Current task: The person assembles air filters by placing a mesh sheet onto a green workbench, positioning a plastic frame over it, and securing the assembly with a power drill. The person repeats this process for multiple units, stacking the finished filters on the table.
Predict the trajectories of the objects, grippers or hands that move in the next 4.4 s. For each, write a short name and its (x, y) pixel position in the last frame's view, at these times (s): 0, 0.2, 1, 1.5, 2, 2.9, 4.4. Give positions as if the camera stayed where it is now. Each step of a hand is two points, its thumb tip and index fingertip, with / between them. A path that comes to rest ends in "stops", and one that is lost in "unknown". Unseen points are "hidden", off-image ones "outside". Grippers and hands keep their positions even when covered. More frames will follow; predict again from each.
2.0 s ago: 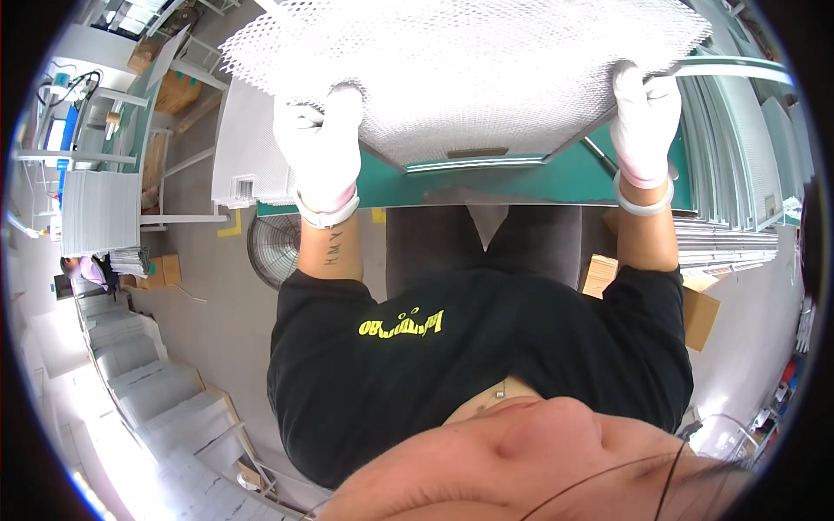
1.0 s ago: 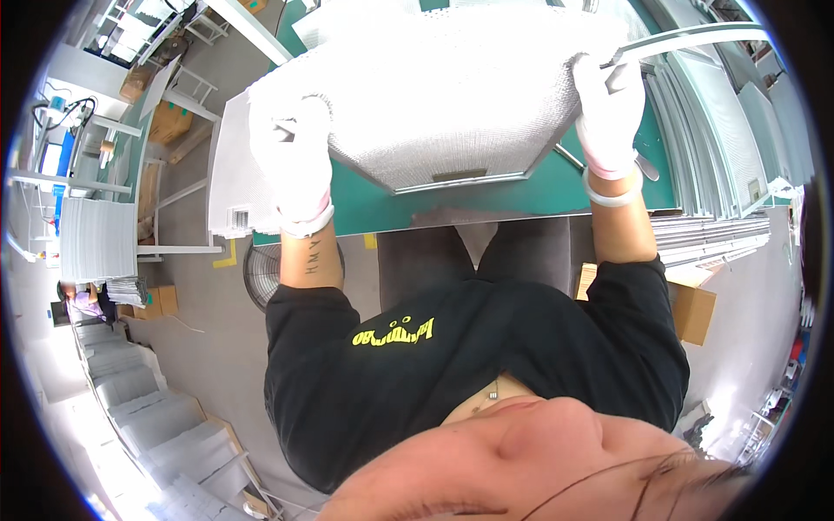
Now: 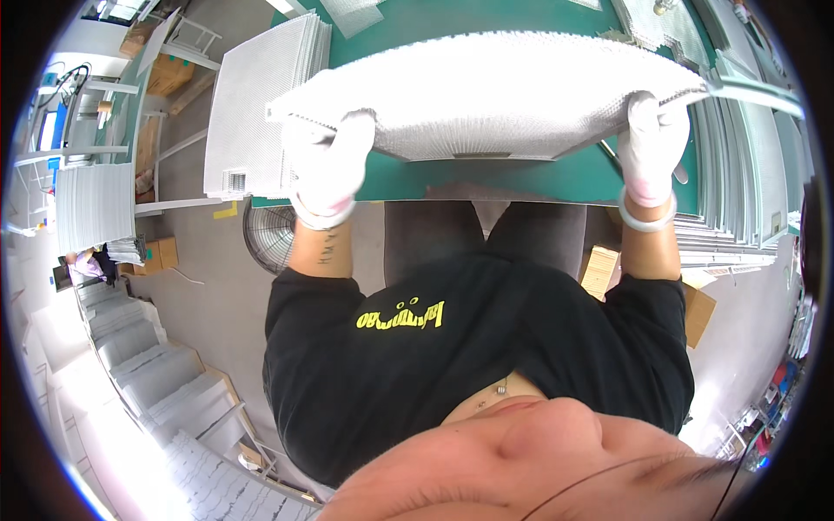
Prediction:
framed metal mesh filter: (493, 99) (491, 103) (492, 265) (498, 242) (498, 247) (490, 266) (496, 264)
left hand: (351, 111)/(345, 84) (287, 101)/(289, 66) (414, 185)/(431, 168) (381, 303)/(395, 294) (359, 324)/(400, 304) (469, 209)/(488, 187) (503, 168)/(507, 163)
right hand: (635, 90)/(632, 66) (674, 78)/(662, 62) (624, 344)/(632, 317) (653, 325)/(647, 274) (638, 343)/(638, 294) (628, 335)/(625, 309) (609, 367)/(629, 305)

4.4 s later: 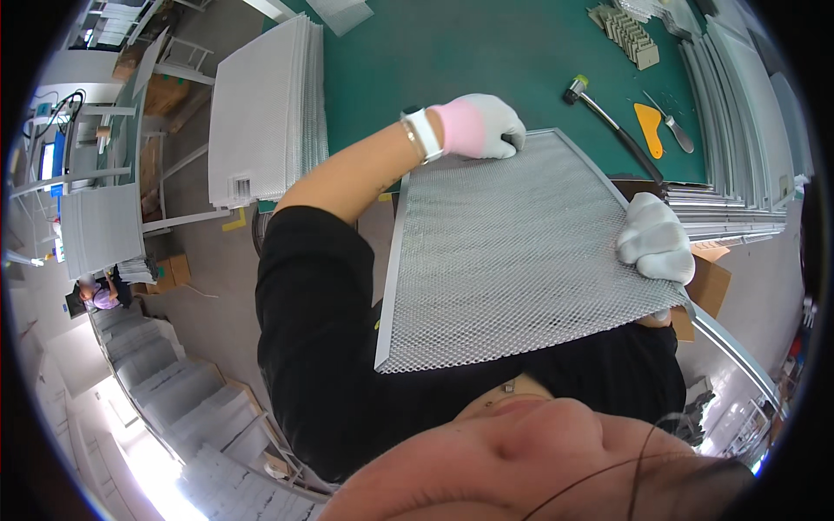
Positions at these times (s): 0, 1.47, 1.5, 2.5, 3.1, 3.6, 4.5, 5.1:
framed metal mesh filter: (511, 247) (507, 91) (503, 85) (488, 67) (474, 84) (476, 76) (462, 77) (490, 66)
left hand: (512, 152)/(515, 146) (343, 112)/(344, 99) (344, 97)/(343, 84) (359, 42)/(351, 25) (349, 51)/(308, 24) (347, 31)/(298, 19) (341, 41)/(302, 23) (363, 51)/(319, 22)
right hand: (631, 347)/(648, 282) (668, 81)/(707, 58) (661, 66)/(729, 50) (630, 33)/outside (536, 17)/outside (503, 14)/outside (433, 34)/(351, 7) (688, 14)/outside

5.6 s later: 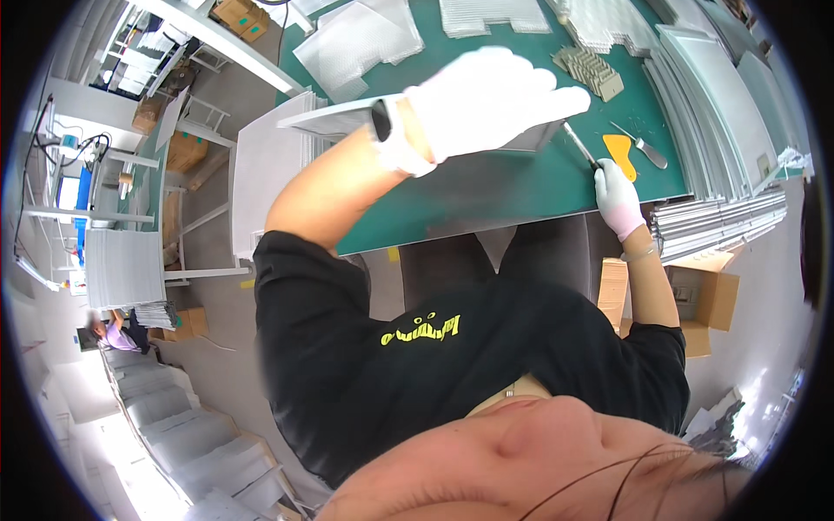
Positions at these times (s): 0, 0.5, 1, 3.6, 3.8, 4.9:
framed metal mesh filter: (424, 130) (429, 106) (426, 102) (427, 93) (430, 92) hidden
black-handled mallet: (584, 150) (565, 133) (614, 157) (583, 142) stops
orange power drill with screw feeder: hidden hidden hidden hidden (506, 13) (484, 64)
left hand: (528, 111)/(565, 88) (524, 91)/(528, 83) (523, 84)/(526, 78) (554, 76)/(543, 77) (555, 85)/(549, 84) (527, 93)/(530, 84)
right hand: (598, 172)/(597, 161) (566, 168)/(552, 158) (573, 176)/(560, 165) unknown

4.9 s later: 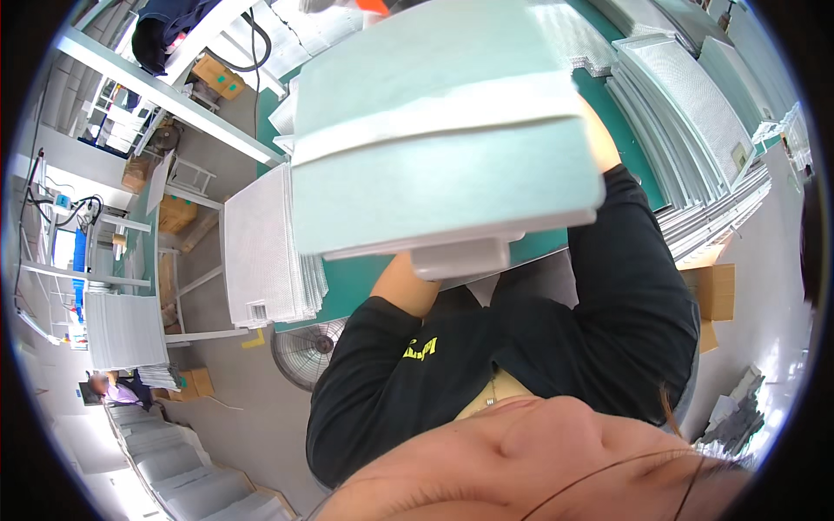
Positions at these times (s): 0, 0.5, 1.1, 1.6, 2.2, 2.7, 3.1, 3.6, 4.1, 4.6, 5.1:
framed metal mesh filter: hidden (397, 165) (426, 249) (456, 251) (507, 301) (519, 305) (552, 309) (511, 300) (445, 247) (445, 247) (454, 245)
black-handled mallet: (549, 194) (549, 194) (549, 194) (549, 194) (549, 194) (549, 194) (549, 194) (549, 194) (549, 194) (542, 155) (525, 158)
orange power drill with screw feeder: (443, 130) (452, 60) (476, 88) (510, 74) (495, 159) (490, 174) (490, 199) (470, 154) hidden hidden hidden
left hand: (493, 145)/(495, 136) (514, 143)/(498, 133) (451, 349)/(448, 336) (407, 200)/(401, 195) (492, 291)/(476, 287) (510, 296)/(509, 277) (508, 295)/(507, 275) (501, 280)/(498, 259) (403, 152)/(387, 124) (372, 304)/(361, 287) (386, 326)/(404, 316)
right hand: (511, 75)/(500, 81) outside outside outside (607, 82)/(545, 100) (550, 192)/(484, 167) (540, 196)/(461, 183) (500, 126)/(488, 89) unknown

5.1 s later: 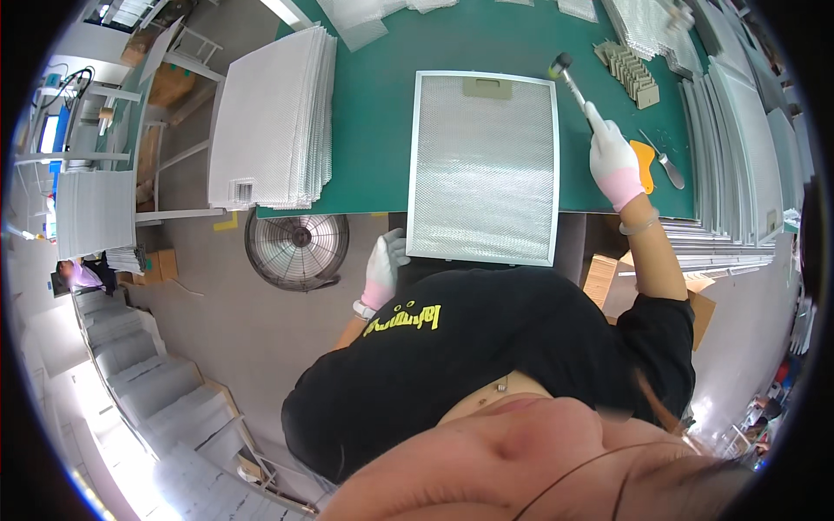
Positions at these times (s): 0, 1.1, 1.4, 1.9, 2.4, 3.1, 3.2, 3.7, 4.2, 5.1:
framed metal mesh filter: (483, 167) (460, 166) (505, 167) (763, 181) (738, 145) (754, 150) stops
black-handled mallet: (585, 107) (551, 78) (566, 89) (586, 107) stops
notched mesh sheet: (262, 120) (262, 120) (262, 120) (262, 120) (248, 118) (477, 123) (470, 119) stops
notched mesh sheet: hidden hidden hidden outside outside outside outside outside outside (470, 106)
left hand: (378, 235)/(399, 229) (386, 239)/(397, 231) (371, 213)/(378, 201) (287, 169)/(255, 156) (256, 162)/(225, 166) (494, 157)/(458, 136) (453, 67)/(418, 61) (375, 5)/(360, 13) outside (406, 139)/(382, 114)
right hand: (596, 140)/(587, 106) (559, 107)/(552, 77) (631, 159)/(628, 135) (787, 281)/(787, 268) (769, 219)/(778, 225) (502, 143)/(502, 111) (503, 139)/(500, 107) (509, 142)/(504, 109) (506, 139)/(494, 110) (524, 153)/(563, 105)

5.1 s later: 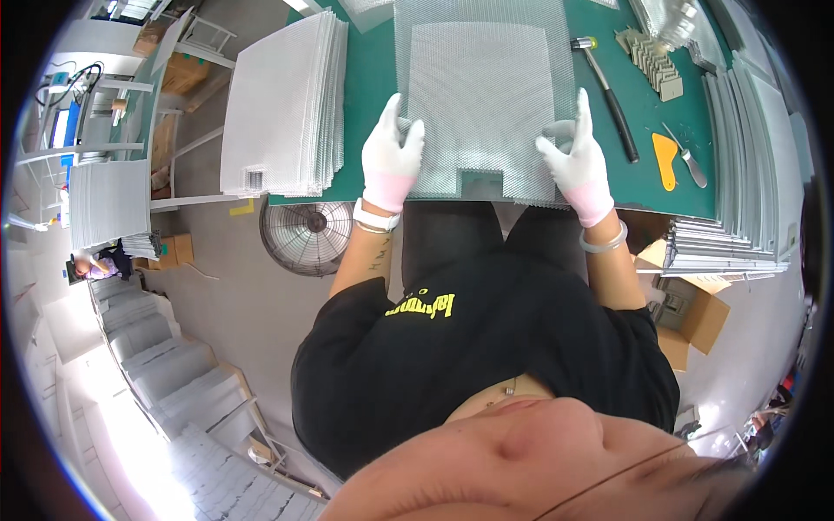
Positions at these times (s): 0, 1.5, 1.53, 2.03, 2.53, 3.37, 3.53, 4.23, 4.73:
notched mesh sheet: (485, 91) (481, 109) (480, 108) (481, 94) (481, 94) (481, 94) (481, 94) hidden hidden
notched mesh sheet: outside outside outside outside outside (470, 47) (470, 67) (479, 91) (479, 93)
left hand: (420, 125)/(395, 100) (424, 127)/(405, 100) (424, 127)/(407, 98) (442, 148)/(427, 98) (443, 145)/(426, 97) (407, 115)/(388, 87) (422, 128)/(383, 97) (447, 146)/(406, 112) (446, 145)/(405, 112)
right hand: (543, 142)/(583, 93) (533, 145)/(553, 109) (532, 145)/(552, 110) (585, 0)/outside outside (543, 108)/(597, 54) (554, 151)/(584, 101) (555, 155)/(566, 122) (551, 156)/(562, 127)

